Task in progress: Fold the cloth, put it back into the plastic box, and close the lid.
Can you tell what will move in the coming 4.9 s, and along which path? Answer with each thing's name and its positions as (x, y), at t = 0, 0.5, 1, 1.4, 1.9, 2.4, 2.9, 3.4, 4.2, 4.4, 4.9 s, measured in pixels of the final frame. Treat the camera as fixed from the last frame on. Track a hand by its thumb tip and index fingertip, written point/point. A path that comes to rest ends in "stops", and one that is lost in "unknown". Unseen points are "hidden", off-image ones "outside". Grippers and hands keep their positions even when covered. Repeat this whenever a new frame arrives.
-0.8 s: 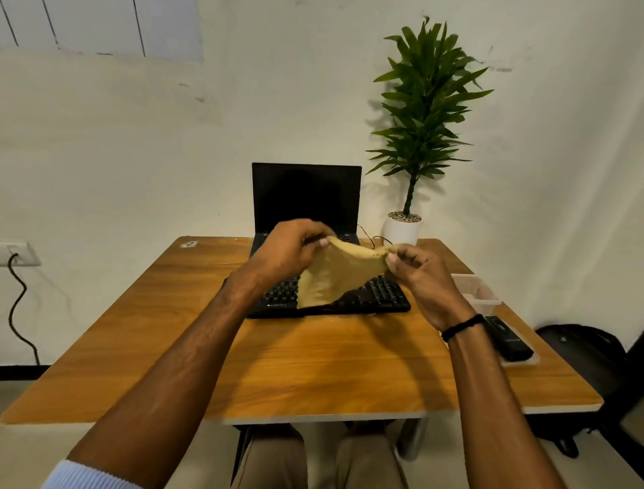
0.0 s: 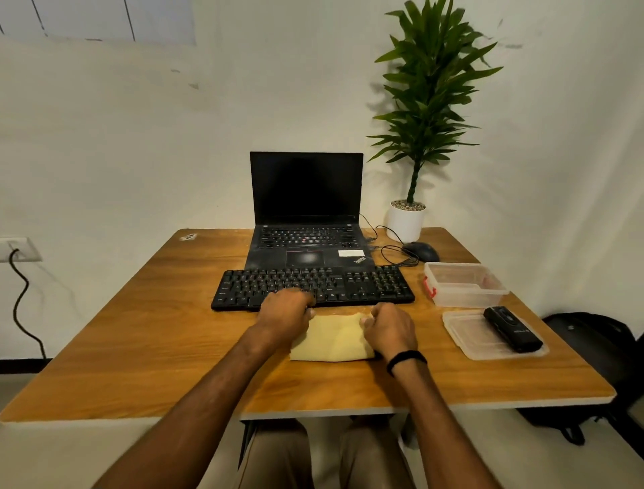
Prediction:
yellow cloth: (333, 338) (343, 329) (335, 324) (363, 285) (462, 235) (530, 206) (516, 225) (519, 234) stops
small black rectangular bottle: (512, 329) (512, 329) (512, 329) (512, 329) (512, 329) (512, 329) (512, 329) (508, 322) (460, 277) (470, 275) (471, 275)
left hand: (314, 308)/(313, 306) (335, 316)/(336, 304) (341, 316)/(343, 310) (344, 298)/(352, 286) (390, 278)/(388, 271) (450, 262)/(458, 256) (443, 279)/(439, 275) (446, 279)/(430, 265) (438, 275)/(428, 263) (432, 275)/(423, 275) (451, 326)/(445, 340)
right hand: (365, 316)/(371, 314) (369, 311)/(373, 295) (338, 320)/(351, 306) (336, 319)/(346, 304) (409, 283)/(413, 271) (473, 257)/(489, 254) (461, 279)/(475, 274) (490, 328)/(518, 306) (463, 290)/(452, 273) (477, 270)/(476, 260) (526, 300)/(538, 327)

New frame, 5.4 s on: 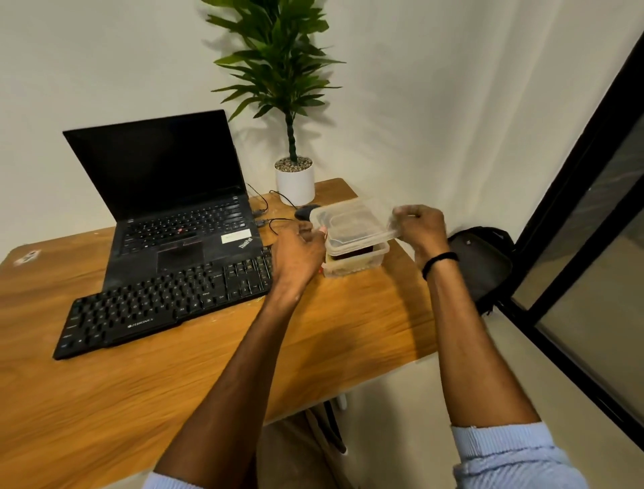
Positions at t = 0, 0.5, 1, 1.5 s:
clear plastic lid: (353, 224) (347, 240) stops
left hand: (322, 224)/(313, 224) (321, 256)/(311, 245) (323, 257)/(311, 258) (321, 258)/(298, 232)
right hand: (392, 207)/(391, 216) (382, 238)/(384, 240) (377, 234)/(388, 226) (378, 233)/(386, 220)

